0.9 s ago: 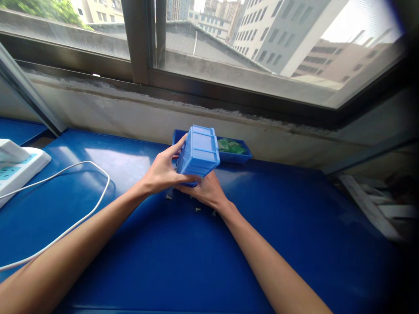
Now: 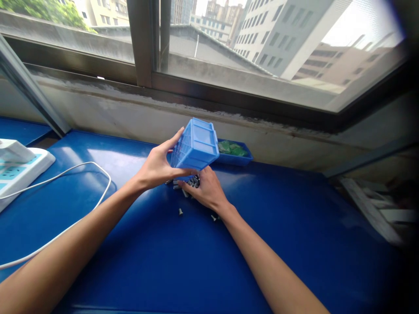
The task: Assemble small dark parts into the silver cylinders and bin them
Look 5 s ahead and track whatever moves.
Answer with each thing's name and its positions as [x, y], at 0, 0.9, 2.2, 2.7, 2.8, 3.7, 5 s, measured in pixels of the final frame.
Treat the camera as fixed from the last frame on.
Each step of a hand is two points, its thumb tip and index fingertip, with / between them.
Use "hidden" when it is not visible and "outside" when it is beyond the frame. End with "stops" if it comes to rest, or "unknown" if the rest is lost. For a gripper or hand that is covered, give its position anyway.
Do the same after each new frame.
blue plastic bin: [195, 147] [147, 136] [152, 140] stops
blue plastic bin: [234, 153] [234, 153] [232, 153] [239, 159] [244, 162] [228, 161] [235, 153]
left hand: [196, 173]/[186, 127] [135, 139]/[120, 122] [231, 222]/[234, 186] [222, 195]/[228, 179] [223, 193]/[226, 175] [215, 193]/[201, 148] [223, 184]/[218, 164]
right hand: [181, 182]/[187, 164] [157, 153]/[158, 153] [237, 156]/[249, 145] [242, 170]/[258, 168] [247, 170]/[261, 164] [222, 175]/[222, 133] [238, 161]/[244, 143]

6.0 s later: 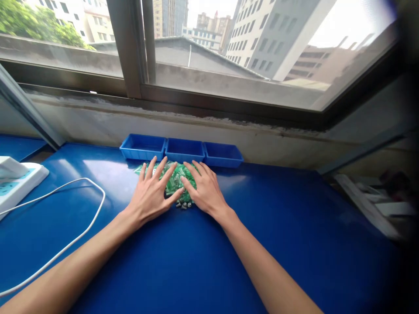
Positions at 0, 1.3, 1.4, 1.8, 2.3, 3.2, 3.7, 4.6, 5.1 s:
small green parts bag: hidden [203, 203] [203, 203] [203, 203] [203, 203] [203, 203] [203, 203] [220, 194] [237, 153]
left hand: [181, 188]/[177, 163] [178, 188]/[181, 182] [178, 188]/[176, 187] [176, 189]/[168, 197] [176, 189]/[166, 198] [175, 190]/[166, 198] [176, 191]/[165, 199] [192, 184]/[199, 175] [195, 191]/[206, 178]
right hand: [183, 180]/[183, 164] [197, 176]/[194, 179] [196, 176]/[196, 185] [195, 177]/[203, 191] [196, 175]/[206, 191] [196, 174]/[206, 190] [210, 166]/[212, 183] [218, 198]/[218, 198] [235, 155]/[242, 152]

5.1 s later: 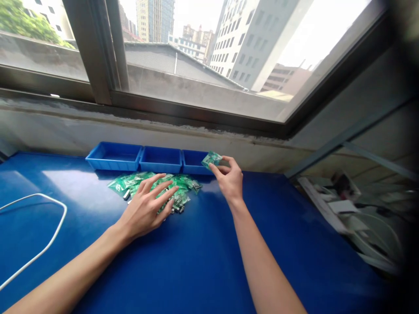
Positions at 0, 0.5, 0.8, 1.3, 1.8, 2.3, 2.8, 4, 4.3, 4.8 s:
small green parts bag: [211, 160] [191, 162] [191, 162] [191, 162] [191, 162] [191, 162] [191, 162] hidden hidden hidden
small green parts bag: [194, 186] [194, 186] [194, 186] [198, 185] [194, 194] [196, 198] [200, 186] [191, 161] [191, 161] hidden
small green parts bag: hidden hidden hidden hidden hidden hidden hidden hidden [181, 184] [188, 174]
right hand: [210, 163]/[217, 159] [204, 156]/[205, 158] [197, 175]/[199, 172] [193, 190]/[194, 177] [199, 186]/[197, 181] [199, 187]/[197, 184] [192, 191]/[197, 184] [194, 188]/[185, 176] [190, 185]/[180, 174] [192, 176]/[193, 172]

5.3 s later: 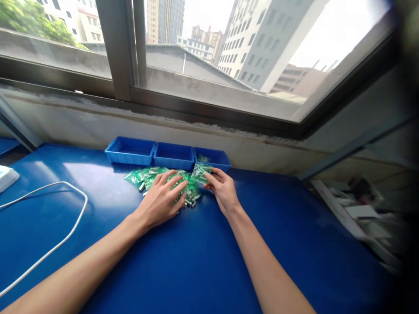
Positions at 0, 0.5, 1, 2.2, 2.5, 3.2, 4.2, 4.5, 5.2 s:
small green parts bag: [200, 174] [206, 159] [206, 159] [206, 159] [206, 159] hidden hidden hidden hidden
small green parts bag: hidden hidden [190, 184] [190, 184] [191, 184] [210, 164] [213, 160] hidden hidden
small green parts bag: hidden hidden hidden hidden hidden hidden [188, 186] [193, 185] [194, 174]
left hand: [185, 194]/[190, 184] [185, 194]/[190, 184] [179, 187]/[185, 179] [182, 189]/[185, 184] [182, 190]/[188, 179] [182, 190]/[188, 175] [182, 190]/[186, 179] stops
right hand: [205, 172]/[206, 169] [218, 154]/[218, 156] [204, 191]/[190, 173] [201, 186]/[194, 176] [201, 184]/[194, 181] [214, 168]/[216, 166] [192, 179]/[197, 176] [198, 177]/[196, 174] [199, 178]/[200, 162]

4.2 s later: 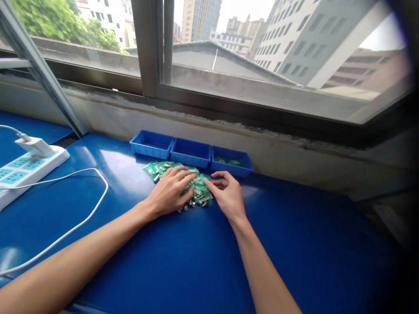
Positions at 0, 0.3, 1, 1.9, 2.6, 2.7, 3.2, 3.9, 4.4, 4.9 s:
small green parts bag: [201, 185] [206, 185] [208, 173] [203, 178] [228, 152] [228, 152] hidden hidden hidden hidden
small green parts bag: hidden hidden [203, 195] [203, 195] [203, 195] [203, 195] [203, 195] [214, 184] [212, 172] [221, 166]
left hand: [195, 187]/[199, 177] [192, 187]/[200, 177] [193, 187]/[199, 176] [194, 184]/[198, 181] [193, 185]/[199, 177] [191, 183]/[196, 176] [187, 182]/[192, 179] [188, 182]/[191, 177] [188, 181]/[189, 179] [189, 180]/[188, 181]
right hand: [205, 178]/[212, 177] [213, 177]/[211, 173] [213, 178]/[217, 162] [208, 182]/[209, 178] [225, 166]/[227, 163] [224, 168]/[223, 167] [208, 179]/[207, 182] [208, 179]/[211, 172] [211, 177]/[216, 172] [223, 165]/[225, 167]

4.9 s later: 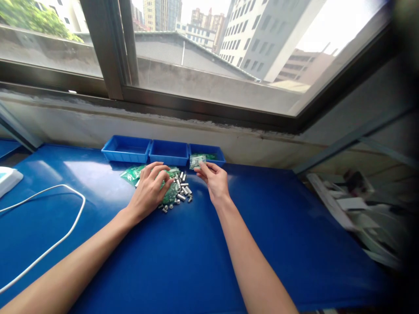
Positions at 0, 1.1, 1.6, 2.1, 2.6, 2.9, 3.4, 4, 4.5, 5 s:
small green parts bag: [170, 192] [168, 183] [191, 163] [199, 154] hidden hidden hidden hidden hidden hidden
small green parts bag: hidden hidden hidden hidden hidden [166, 173] [184, 163] [205, 146] [203, 152] hidden
small green parts bag: hidden hidden hidden hidden hidden hidden hidden hidden [160, 173] [171, 169]
left hand: [171, 180]/[170, 181] [166, 171]/[168, 166] [159, 168]/[167, 170] [165, 172]/[171, 169] [163, 176]/[165, 168] [159, 177]/[162, 167] [166, 179]/[170, 166] [166, 181]/[172, 170] [158, 175]/[161, 160] [166, 174]/[162, 155]
right hand: [199, 161]/[202, 162] [172, 187]/[172, 179] [195, 163]/[200, 164] [195, 152]/[198, 149] [195, 156]/[193, 154] [181, 174]/[170, 167] [186, 167]/[187, 164] [207, 150]/[207, 146] [195, 168]/[190, 166] [181, 172]/[180, 165]

